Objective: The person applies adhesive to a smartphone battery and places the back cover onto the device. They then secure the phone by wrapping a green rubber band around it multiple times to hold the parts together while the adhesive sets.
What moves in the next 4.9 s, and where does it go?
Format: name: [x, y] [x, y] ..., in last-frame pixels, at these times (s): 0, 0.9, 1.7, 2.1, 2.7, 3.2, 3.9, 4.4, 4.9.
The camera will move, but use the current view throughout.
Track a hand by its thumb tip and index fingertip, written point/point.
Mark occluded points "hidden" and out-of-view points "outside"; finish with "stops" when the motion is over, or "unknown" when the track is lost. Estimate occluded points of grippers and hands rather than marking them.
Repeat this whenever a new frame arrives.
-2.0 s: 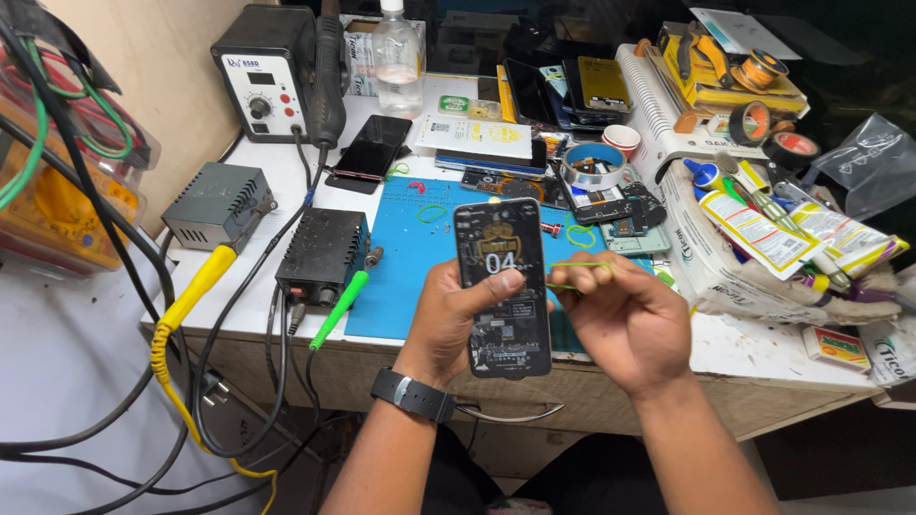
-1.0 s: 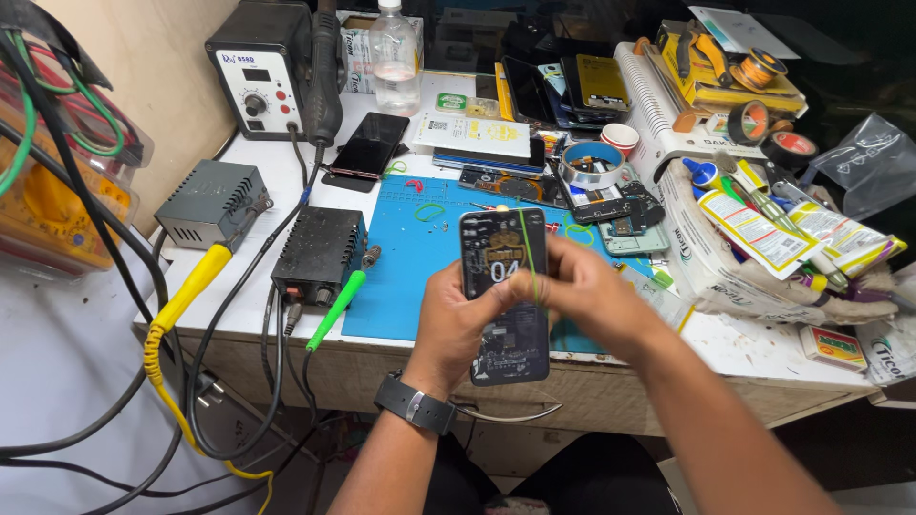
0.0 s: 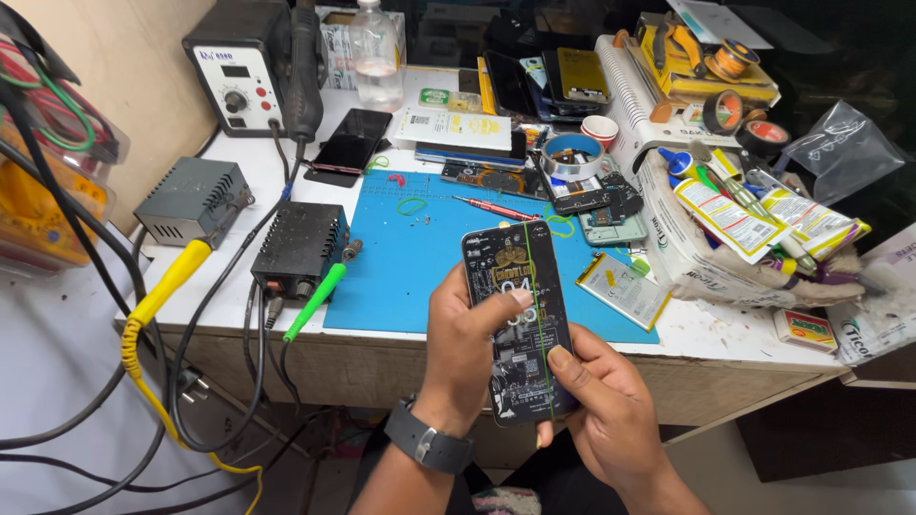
black smartphone with gold logo: [521, 322] [529, 319] [462, 217] [464, 207] [535, 314] [534, 364] [533, 414] [518, 365] [515, 332]
green rubber band: [538, 318] [541, 313] [581, 375] [613, 367] [558, 327] [558, 370] [571, 395] [542, 355] [542, 333]
left hand: [520, 290]/[524, 272] [483, 228]/[532, 189] [373, 125]/[431, 101] [355, 126]/[413, 75] [504, 204]/[577, 177] [551, 287]/[553, 255] [558, 336]/[565, 309] [503, 274]/[501, 253] [489, 245]/[490, 227]
right hand: [563, 350]/[524, 331] [574, 340]/[533, 327] outside/[731, 485] [698, 396]/[676, 281] [571, 371]/[552, 377] [572, 403]/[550, 377] [567, 357]/[556, 335] [593, 429]/[578, 370] [582, 427]/[585, 358]

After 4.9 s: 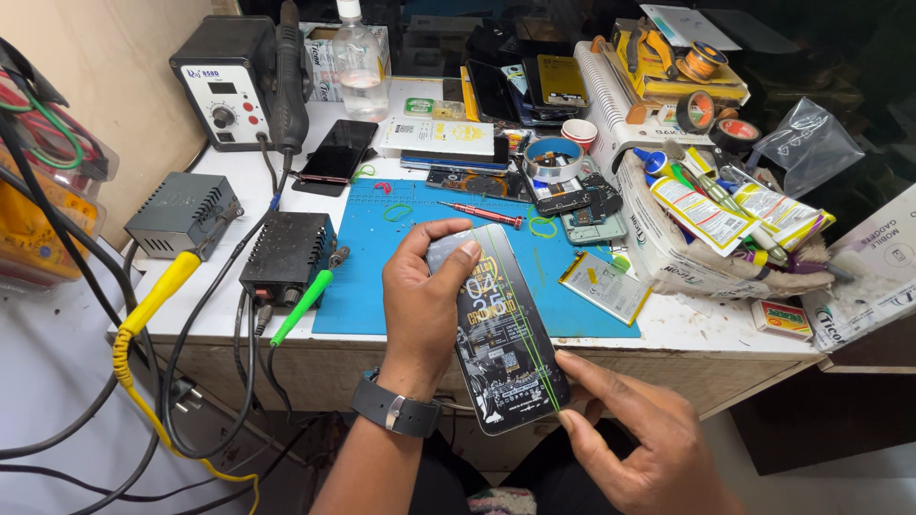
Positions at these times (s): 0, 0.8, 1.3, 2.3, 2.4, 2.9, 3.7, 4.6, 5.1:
black smartphone with gold logo: [498, 329] [497, 332] [496, 337] [541, 406] [545, 405] [538, 387] [523, 346] [398, 328] [474, 337]
green rubber band: [525, 329] [521, 329] [520, 334] [565, 400] [568, 399] [562, 384] [499, 336] [376, 339] [449, 342]
green rubber band: [396, 212] [396, 212] [396, 212] [396, 212] [396, 212] [396, 212] [396, 212] [409, 196] [514, 279]
left hand: [471, 246]/[472, 228] [473, 249]/[473, 237] [473, 253]/[473, 239] [552, 319]/[548, 271] [553, 319]/[545, 270] [541, 309]/[534, 271] [474, 327]/[519, 333] [369, 293]/[398, 270] [457, 301]/[481, 296]
right hand: [565, 419]/[566, 352] [552, 424]/[558, 356] [553, 429]/[559, 363] [614, 242]/[589, 281] [612, 238]/[587, 283] [593, 246]/[574, 269] [555, 282]/[542, 243] [411, 197]/[411, 195] [519, 268]/[504, 278]

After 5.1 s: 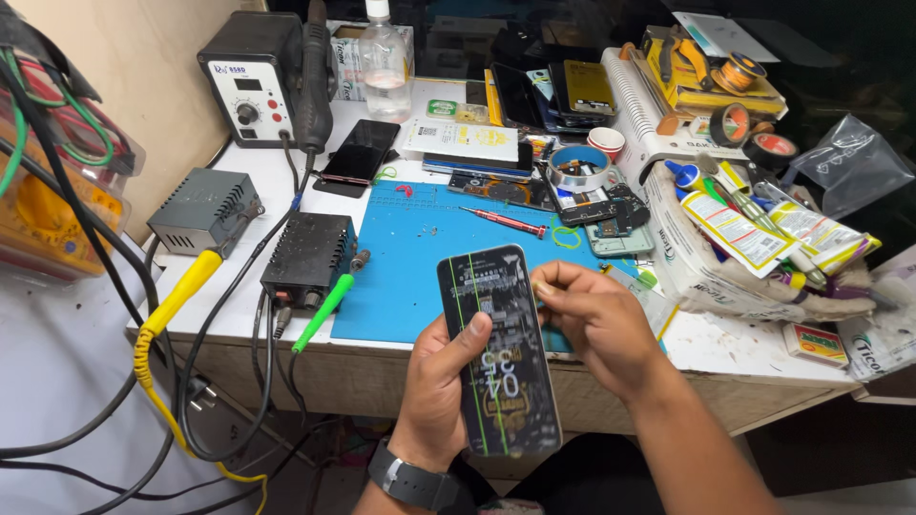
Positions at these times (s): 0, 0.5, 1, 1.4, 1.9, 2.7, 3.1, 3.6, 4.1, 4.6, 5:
black smartphone with gold logo: [499, 351] [523, 401] [544, 405] [506, 367] [524, 382] [536, 411] [501, 250] [487, 232] [469, 234] [538, 299] [547, 355]
green rubber band: [474, 355] [498, 400] [525, 382] [484, 371] [500, 387] [514, 418] [479, 260] [466, 245] [447, 249] [515, 303] [526, 360]
green rubber band: [544, 293] [630, 342] [593, 316] [531, 352] [541, 372] [547, 401] [525, 261] [653, 387] [598, 346] [564, 319] [575, 366]
left hand: [483, 313]/[508, 309] [514, 361]/[538, 350] [555, 385]/[566, 365] [502, 340]/[513, 335] [519, 343]/[528, 342] [444, 300]/[492, 270] [419, 174]/[480, 124] [392, 158]/[453, 124] [357, 189]/[413, 123] [514, 210]/[540, 169] [563, 276]/[568, 246]
right hand: [545, 281]/[529, 289] [637, 361]/[617, 323] [598, 349]/[568, 297] [549, 424]/[514, 391] [566, 403]/[529, 388] [584, 417]/[541, 404] [589, 312]/[544, 325] outside/[802, 450] [701, 357]/[614, 324] [587, 366]/[576, 391] [591, 378]/[578, 362]

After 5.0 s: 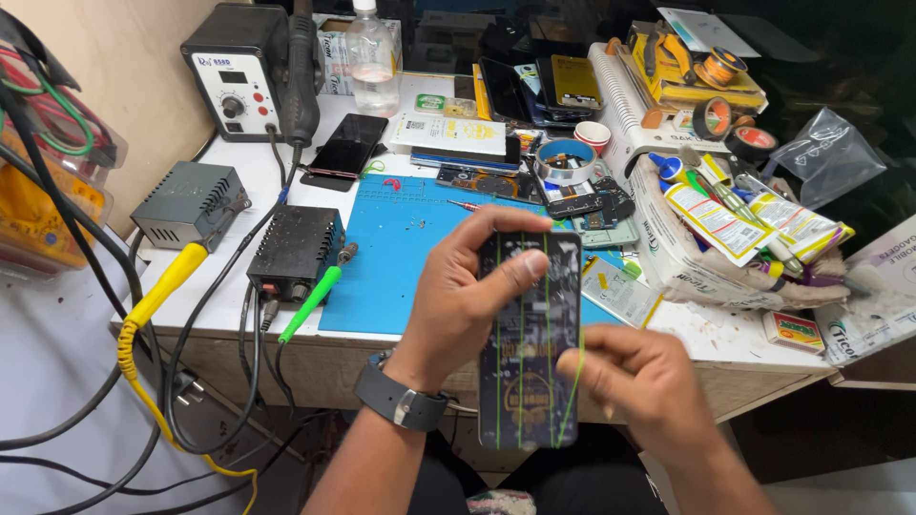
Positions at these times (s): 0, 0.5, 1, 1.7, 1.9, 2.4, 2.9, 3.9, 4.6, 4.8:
black smartphone with gold logo: [530, 340] [541, 378] [490, 294] [491, 295] [494, 296] [495, 299] [495, 305] [472, 282] [450, 255] [450, 256]
green rubber band: [507, 343] [519, 377] [468, 311] [468, 310] [470, 311] [472, 313] [471, 318] [451, 287] [432, 257] [432, 258]
green rubber band: [555, 351] [569, 367] [519, 290] [520, 295] [522, 296] [522, 297] [518, 302] [499, 277] [471, 255] [471, 256]
left hand: [542, 261]/[548, 232] [558, 295]/[565, 272] [458, 214]/[457, 198] [456, 216]/[456, 199] [460, 217]/[457, 199] [463, 221]/[461, 205] [466, 227]/[465, 211] [445, 237]/[502, 233] [447, 216]/[472, 219] [450, 218]/[473, 223]
right hand: [573, 363]/[562, 349] [580, 302]/[570, 295] [580, 366]/[563, 313] [564, 367]/[559, 317] [562, 370]/[560, 320] [554, 377]/[562, 323] [565, 381]/[560, 332] [521, 334]/[498, 310] [572, 225]/[562, 225] [560, 225]/[564, 223]

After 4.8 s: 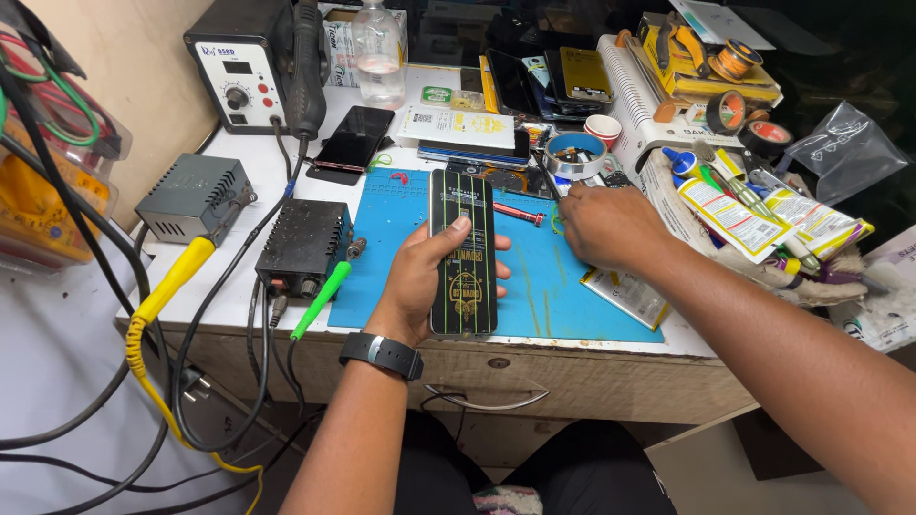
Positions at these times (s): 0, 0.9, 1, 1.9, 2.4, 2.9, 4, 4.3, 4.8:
green rubber band: [484, 255] [485, 254] [487, 254] [494, 263] [498, 268] [489, 258] [494, 264] [496, 268] [491, 261]
green rubber band: [558, 223] [577, 199] [574, 202] [526, 220] [536, 191] [563, 189] [516, 241] [519, 240] [525, 237]
green rubber band: hidden [575, 206] [568, 211] [517, 242] hidden hidden hidden hidden [521, 230]
left hand: [463, 216]/[485, 221] [470, 220]/[487, 219] [473, 222]/[490, 223] [486, 248]/[505, 234] [489, 260]/[511, 241] [488, 242]/[493, 236] [479, 240]/[503, 235] [479, 242]/[504, 242] [474, 232]/[503, 219]
right hand: [572, 222]/[576, 220] [593, 190]/[593, 201] [584, 197]/[582, 202] [540, 205]/[531, 196] [557, 184]/[554, 169] [583, 175]/[583, 162] [517, 236]/[507, 225] [504, 247]/[503, 241] [548, 219]/[556, 197]

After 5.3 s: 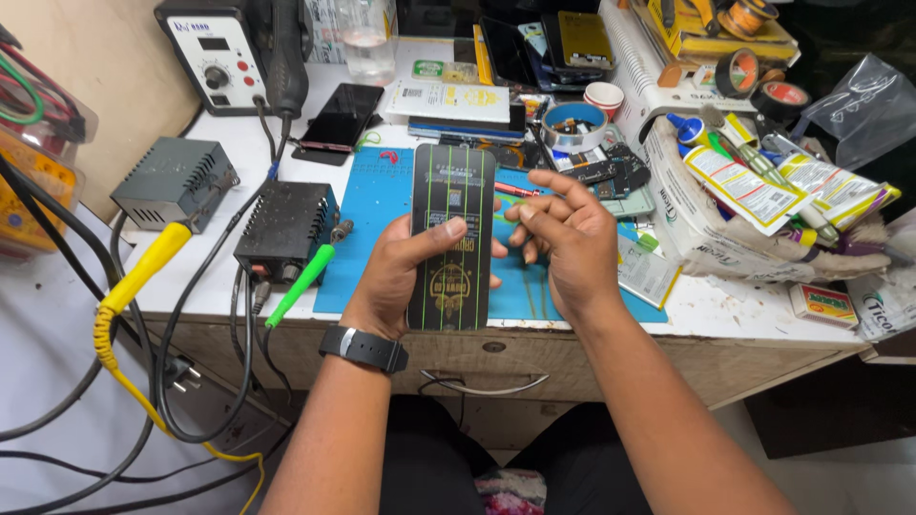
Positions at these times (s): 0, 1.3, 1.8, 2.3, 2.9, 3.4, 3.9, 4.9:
black smartphone with gold logo: [451, 237] [472, 253] [466, 250] [465, 249] [457, 246] [454, 240] [502, 308] [508, 295]
green rubber band: [428, 237] [454, 243] [460, 187] [449, 235] [437, 241] [430, 241] [485, 306] [489, 294]
green rubber band: [477, 240] [493, 250] [509, 184] [495, 233] [481, 249] [480, 241] [522, 313] [529, 301]
green rubber band: [518, 210] [516, 126] [434, 219] [443, 263] [577, 235] [550, 209] [581, 262] [538, 274]
left hand: [460, 221]/[484, 214] [488, 259]/[505, 211] [472, 262]/[484, 200] [438, 201]/[488, 206] [409, 189]/[498, 190] [390, 195]/[492, 180] [491, 264]/[553, 265] [495, 233]/[558, 249]
right hand: [525, 212]/[523, 184] [544, 139]/[503, 126] [464, 249]/[439, 221] [478, 292]/[460, 269] [704, 227]/[711, 262] [588, 231]/[633, 146] [596, 266]/[554, 204] [577, 231]/[561, 191]

